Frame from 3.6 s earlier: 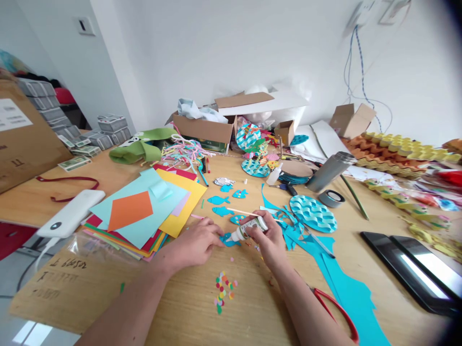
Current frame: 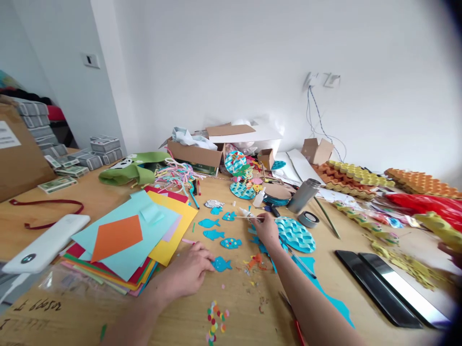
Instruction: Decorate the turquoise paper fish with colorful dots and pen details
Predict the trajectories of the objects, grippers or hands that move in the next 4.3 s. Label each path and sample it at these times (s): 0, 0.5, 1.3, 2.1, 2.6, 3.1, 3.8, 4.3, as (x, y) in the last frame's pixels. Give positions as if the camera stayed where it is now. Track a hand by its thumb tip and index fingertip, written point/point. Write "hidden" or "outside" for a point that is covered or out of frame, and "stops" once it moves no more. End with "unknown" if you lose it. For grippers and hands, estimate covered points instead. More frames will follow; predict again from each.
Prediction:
thin wooden stick: (261, 218) (269, 215) (245, 238) (239, 240) (246, 239) (242, 240) stops
right hand: (252, 218)/(257, 219) (267, 212)/(257, 210) (232, 239)/(228, 257) (227, 244)/(225, 257) (234, 241)/(229, 252) stops

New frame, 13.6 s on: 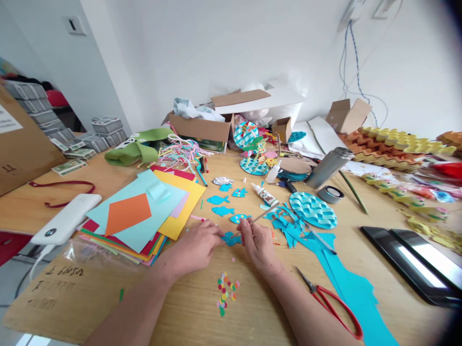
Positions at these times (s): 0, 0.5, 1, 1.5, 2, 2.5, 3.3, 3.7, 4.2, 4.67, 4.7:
thin wooden stick: (256, 218) (286, 222) (281, 237) (299, 304) (294, 299) (294, 299) (294, 299) (294, 299) (294, 299) hidden hidden
gray pen with black tip: (324, 242) (324, 242) (324, 242) (324, 242) (324, 242) (317, 233) (276, 222) (262, 254) (287, 245) (267, 243) (267, 244)
left hand: (211, 245)/(230, 247) (212, 244)/(228, 247) (209, 226)/(219, 233) (209, 225)/(220, 232) (210, 225)/(220, 233) (209, 225)/(220, 233) (212, 231)/(220, 239) (214, 235)/(221, 242) (215, 237)/(220, 245) (214, 241)/(220, 248) (215, 242)/(220, 248)
right hand: (241, 220)/(237, 233) (259, 216)/(248, 224) (263, 216)/(253, 207) (300, 290)/(278, 267) (307, 298)/(285, 276) (318, 232)/(314, 237) (271, 223)/(270, 219) (264, 264)/(243, 252) (286, 245)/(269, 236) (263, 239)/(261, 239) (263, 240)/(262, 241)

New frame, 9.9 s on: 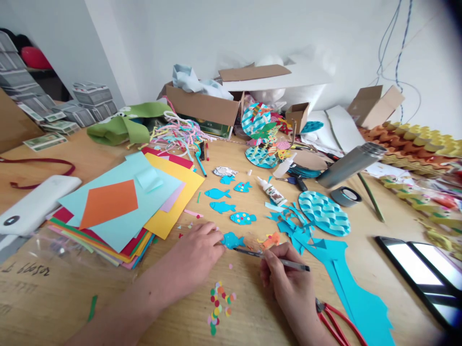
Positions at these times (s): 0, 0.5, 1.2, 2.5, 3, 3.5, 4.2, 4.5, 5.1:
gray pen with black tip: (271, 258) (266, 257) (270, 257) (276, 254) (267, 241) (264, 241) stops
right hand: (265, 247)/(268, 265) (259, 248)/(263, 263) (263, 246)/(267, 263) (270, 243)/(273, 259) (264, 230)/(267, 244) (259, 231)/(262, 246) stops

